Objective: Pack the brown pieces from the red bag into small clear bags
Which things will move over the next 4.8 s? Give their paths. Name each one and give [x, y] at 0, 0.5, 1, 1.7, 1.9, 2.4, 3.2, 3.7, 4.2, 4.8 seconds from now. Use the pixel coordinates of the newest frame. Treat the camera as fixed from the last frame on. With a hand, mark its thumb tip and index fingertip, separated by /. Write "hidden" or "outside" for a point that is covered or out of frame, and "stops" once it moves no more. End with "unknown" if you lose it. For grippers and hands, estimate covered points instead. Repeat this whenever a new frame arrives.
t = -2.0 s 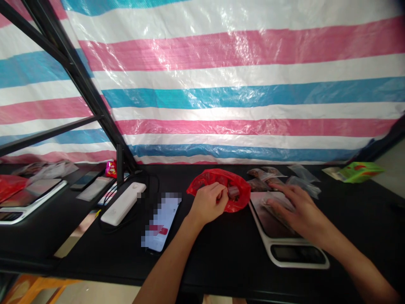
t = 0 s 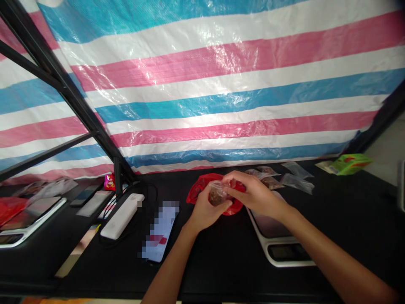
small clear bag with brown pieces: [218, 194] [215, 198] [214, 197] [211, 196] [210, 196] [210, 196] [213, 198] [201, 192] [202, 197] [209, 194]
small clear scoop cup: [231, 194] [232, 193] [230, 182] [225, 181] [229, 198] [228, 204] [219, 185] [220, 202] [218, 207] [219, 187]
left hand: [229, 199]/[224, 185] [220, 200]/[220, 189] [220, 195]/[215, 183] [221, 191]/[214, 180] [217, 191]/[211, 181] [216, 191]/[212, 181] [224, 193]/[216, 181] [210, 188]/[203, 183] [204, 188]/[198, 185] [218, 191]/[211, 182]
right hand: [228, 186]/[224, 183] [241, 195]/[229, 199] [235, 183]/[227, 180] [233, 183]/[221, 182] [237, 196]/[224, 199] [234, 206]/[224, 208] [229, 185]/[218, 180] [229, 200]/[220, 202] [222, 209]/[215, 211] [225, 187]/[215, 185]

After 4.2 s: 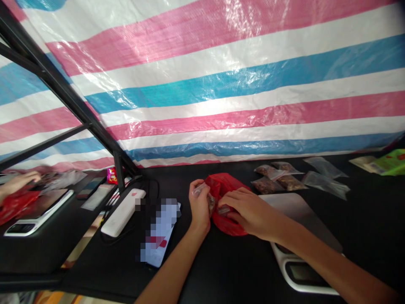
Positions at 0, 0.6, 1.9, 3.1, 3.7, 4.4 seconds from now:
small clear bag with brown pieces: [206, 197] [215, 195] [288, 215] [292, 222] [295, 221] [262, 202]
small clear scoop cup: [224, 209] [227, 188] [224, 205] [224, 205] [224, 205] hidden
left hand: [209, 187]/[202, 182] [225, 192]/[217, 181] [205, 186]/[210, 177] [207, 187]/[208, 179] [219, 192]/[223, 188] [250, 191]/[251, 196]
right hand: [230, 213]/[221, 214] [234, 190]/[222, 186] [285, 215]/[280, 206] [323, 214]/[315, 210] [278, 197]/[277, 198] [272, 189]/[271, 188]

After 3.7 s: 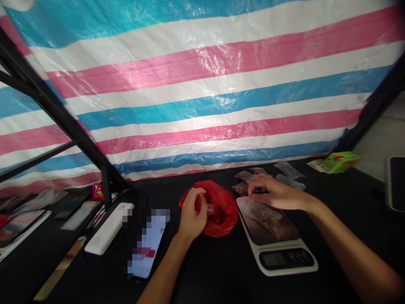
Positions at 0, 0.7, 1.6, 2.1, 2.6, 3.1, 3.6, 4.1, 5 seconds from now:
small clear bag with brown pieces: [266, 216] [239, 202] [238, 205] [236, 204] [236, 205] [237, 205] [239, 208] [245, 208] [243, 177]
small clear zip bag: [290, 182] [290, 182] [290, 182] [290, 182] [290, 182] [290, 182] [290, 182] [290, 182] [281, 180]
left hand: [204, 198]/[207, 194] [228, 194]/[230, 198] [227, 200]/[231, 202] [225, 197]/[227, 198] [224, 197]/[228, 199] [227, 199]/[229, 202] [232, 201]/[234, 202] [237, 207]/[241, 206] [226, 208]/[236, 201]
right hand: [251, 196]/[252, 198] [244, 189]/[244, 189] [244, 194]/[247, 190] [242, 192]/[241, 188] [239, 194]/[237, 186] [240, 194]/[238, 184] [238, 198]/[235, 186] [242, 197]/[242, 191] [284, 174]/[278, 166]

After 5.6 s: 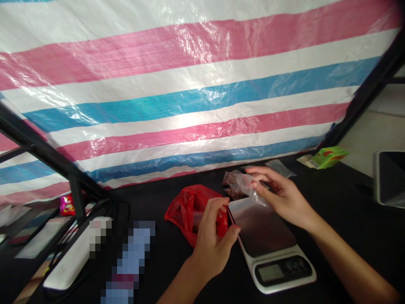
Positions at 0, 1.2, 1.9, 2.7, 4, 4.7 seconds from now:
small clear zip bag: [253, 187] [172, 196] [175, 194] [177, 193] [181, 196] [186, 196]
small clear scoop cup: [198, 219] [203, 207] [210, 192] [215, 198] [206, 200] [206, 197]
red plastic bag of brown pieces: [195, 214] [195, 214] [200, 197] [206, 196] [204, 201] [207, 200]
left hand: [236, 225]/[228, 202] [174, 197]/[167, 193] [184, 195]/[178, 191] [188, 193]/[179, 192] [196, 201]/[191, 190] [200, 201]/[196, 192]
right hand: [253, 185]/[247, 171] [205, 213]/[199, 205] [216, 191]/[209, 193] [226, 199]/[219, 201] [211, 202]/[210, 200] [209, 200]/[209, 196]

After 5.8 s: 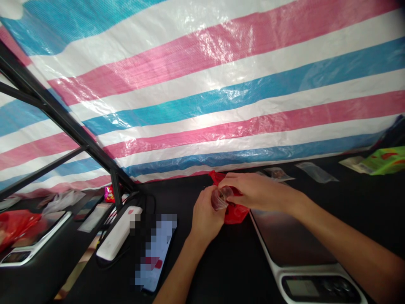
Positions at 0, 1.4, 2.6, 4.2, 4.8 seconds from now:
small clear zip bag: [218, 200] [214, 199] [201, 195] [203, 194] [209, 196]
small clear scoop cup: [226, 193] [220, 191] [230, 199] [229, 202] [220, 188]
red plastic bag of brown pieces: [232, 201] [232, 201] [223, 193] [227, 197] [229, 203]
left hand: [224, 203]/[222, 190] [228, 197]/[217, 178] [215, 196]/[204, 192] [215, 198]/[209, 192] [216, 196]/[213, 187]
right hand: [228, 197]/[224, 198] [224, 195]/[215, 193] [235, 204]/[231, 202] [231, 201]/[228, 198] [225, 191]/[220, 188]

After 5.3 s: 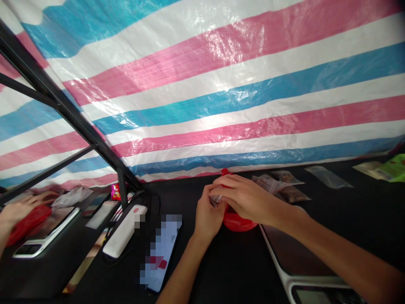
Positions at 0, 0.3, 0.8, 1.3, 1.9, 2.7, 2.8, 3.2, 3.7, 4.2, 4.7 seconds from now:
small clear zip bag: [215, 199] [210, 198] [215, 228] [216, 221] [213, 215] [215, 198] [216, 200] [212, 198] [208, 202] [215, 221] [214, 224]
small clear scoop cup: [218, 196] [229, 189] [236, 201] [237, 206] [233, 202] [222, 192] [220, 195] [218, 188] [237, 198] [232, 193] [234, 198]
red plastic bag of brown pieces: [238, 209] [238, 209] [236, 202] [235, 203] stops
left hand: [227, 197]/[222, 188] [220, 194]/[214, 189] [230, 205]/[228, 197] [229, 202]/[229, 199] [226, 199]/[222, 194] [225, 196]/[210, 176] [226, 197]/[211, 176] [223, 193]/[210, 176] [218, 191]/[208, 187] [223, 201]/[224, 193] [222, 204]/[223, 195]
right hand: [227, 196]/[210, 196] [230, 192]/[222, 191] [247, 201]/[238, 202] [239, 207]/[234, 202] [239, 205]/[233, 202] [225, 197]/[214, 191] [226, 196]/[211, 192] [222, 191]/[211, 184] [240, 200]/[237, 197] [236, 195]/[231, 190] [237, 199]/[235, 198]

